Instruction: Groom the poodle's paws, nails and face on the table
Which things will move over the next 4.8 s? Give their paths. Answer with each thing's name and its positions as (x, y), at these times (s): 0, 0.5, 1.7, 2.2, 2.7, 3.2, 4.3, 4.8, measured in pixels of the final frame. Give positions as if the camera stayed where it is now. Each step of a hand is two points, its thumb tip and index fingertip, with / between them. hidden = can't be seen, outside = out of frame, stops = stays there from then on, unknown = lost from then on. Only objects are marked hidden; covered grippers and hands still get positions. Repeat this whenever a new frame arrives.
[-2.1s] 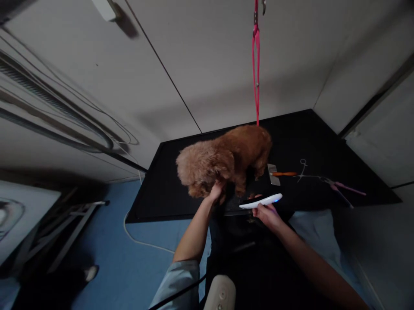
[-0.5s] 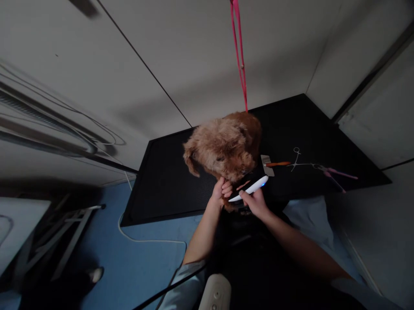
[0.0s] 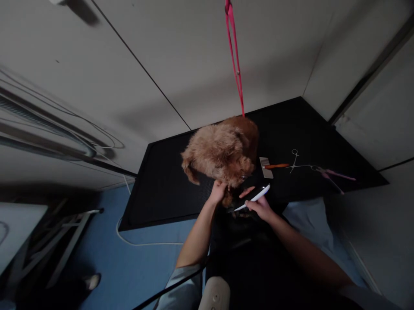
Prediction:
white electric trimmer: (254, 198) (256, 187) (263, 180) (272, 186) (271, 187) (260, 189) (269, 187) (259, 198)
left hand: (228, 177)/(224, 185) (231, 183)/(227, 189) (234, 194)/(232, 197) (234, 190)/(232, 191) (233, 190)/(235, 188) (233, 190)/(234, 188) (236, 192)/(238, 194) (235, 194)/(237, 203)
right hand: (244, 201)/(247, 193) (252, 191)/(253, 191) (251, 184)/(251, 187) (250, 188)/(251, 188) (255, 187)/(257, 185) (248, 194)/(248, 184) (255, 197)/(255, 186) (256, 197)/(255, 186)

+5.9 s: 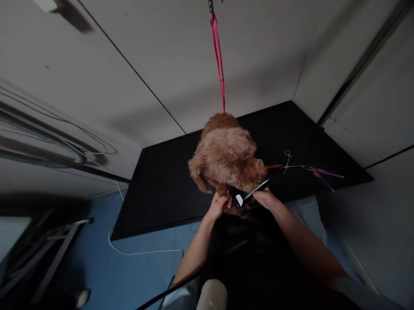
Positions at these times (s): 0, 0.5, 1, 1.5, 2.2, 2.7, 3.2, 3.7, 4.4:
white electric trimmer: (254, 191) (244, 199) (247, 193) (248, 190) (245, 191) (244, 194) (242, 194) (239, 196) (250, 202)
brown toy poodle: (224, 156) (224, 157) (225, 156) (226, 155) (227, 153) (230, 153) (232, 153) (234, 155) (234, 156)
right hand: (251, 197)/(248, 186) (246, 196)/(247, 192) (247, 191)/(251, 189) (246, 187)/(249, 187) (243, 187)/(247, 188) (244, 190)/(248, 192) (242, 189)/(247, 190) (237, 193)/(240, 192) (244, 205)/(238, 197)

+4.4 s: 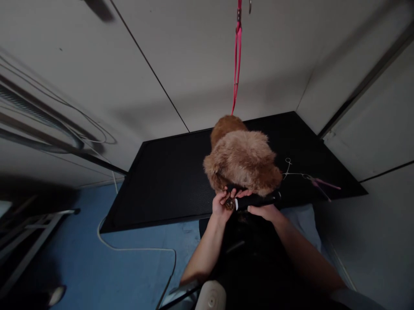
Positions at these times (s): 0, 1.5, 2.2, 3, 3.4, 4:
white electric trimmer: (257, 201) (311, 188) (313, 175) stops
pink and blue nail clippers: (320, 183) (320, 183) (313, 182) (279, 189) (273, 187) (274, 182)
brown toy poodle: (238, 158) (237, 149) (241, 140) (246, 145) (245, 144) (245, 141)
left hand: (227, 191)/(225, 188) (236, 183)/(232, 173) (251, 177)/(251, 168) (255, 178)/(255, 176) (254, 176)/(254, 174) (255, 177)/(257, 181)
right hand: (245, 206)/(239, 198) (292, 182)/(285, 185) (307, 187)/(313, 178) (270, 186)/(269, 177) (266, 184)/(265, 175) (268, 181)/(263, 170)

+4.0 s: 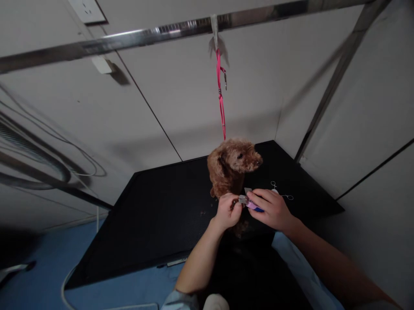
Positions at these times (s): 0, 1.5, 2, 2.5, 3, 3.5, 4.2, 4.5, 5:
pink and blue nail clippers: (252, 204) (257, 213) (250, 216) (252, 220) (264, 217) (262, 207) (258, 203) (259, 198) (259, 195)
left hand: (240, 202)/(242, 205) (247, 208)/(255, 196) (261, 209)/(261, 196) unknown
right hand: (251, 204)/(245, 194) (243, 208)/(247, 205) (243, 216)/(245, 210) (244, 218)/(246, 210) (253, 210)/(253, 209) (261, 205)/(254, 195) (259, 201)/(252, 194) (257, 198)/(249, 194) (252, 198)/(249, 195)

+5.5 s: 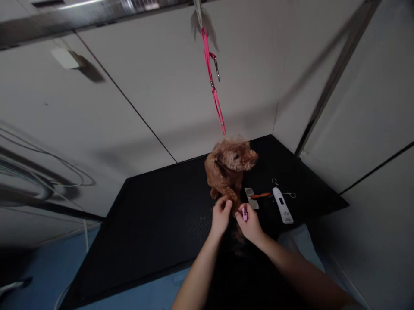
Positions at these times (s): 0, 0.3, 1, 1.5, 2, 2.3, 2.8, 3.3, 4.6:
pink and blue nail clippers: (245, 213) (248, 216) (239, 205) (243, 212) (242, 212) (238, 206) (259, 213) hidden (275, 219)
brown toy poodle: (227, 171) (227, 171) (227, 172) (227, 172) (227, 171) (227, 170) (226, 177) (223, 179) (215, 172)
left hand: (230, 199)/(230, 199) (233, 206)/(234, 209) (235, 209)/(236, 208) (229, 205)/(232, 221) (227, 206)/(232, 220) (221, 205)/(224, 211) (246, 223)/(250, 214) (250, 209)/(250, 210) (256, 206)/(260, 201)
right hand: (236, 213)/(239, 211) (238, 216)/(240, 214) (234, 212)/(233, 206) (232, 212)/(234, 203) (233, 210)/(236, 201) (232, 198)/(237, 195) (245, 206)/(250, 208) unknown

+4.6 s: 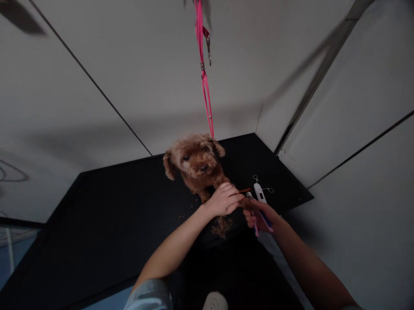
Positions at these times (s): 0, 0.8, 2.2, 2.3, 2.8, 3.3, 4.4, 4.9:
pink and blue nail clippers: (257, 215) (254, 215) (247, 188) (246, 187) (245, 187) (245, 187) (253, 192) (241, 183)
left hand: (240, 203)/(244, 199) (239, 206)/(246, 200) (235, 193)/(232, 198) (235, 192)/(231, 197) (234, 192)/(230, 198) (233, 192)/(228, 198) (238, 196)/(233, 198) (234, 197)/(227, 201)
right hand: (249, 199)/(245, 204) (242, 207)/(244, 205) (243, 186)/(242, 185) (242, 185)/(241, 184) (242, 184)/(241, 184) (243, 184)/(241, 184) (241, 194)/(241, 186) (235, 189)/(235, 186)

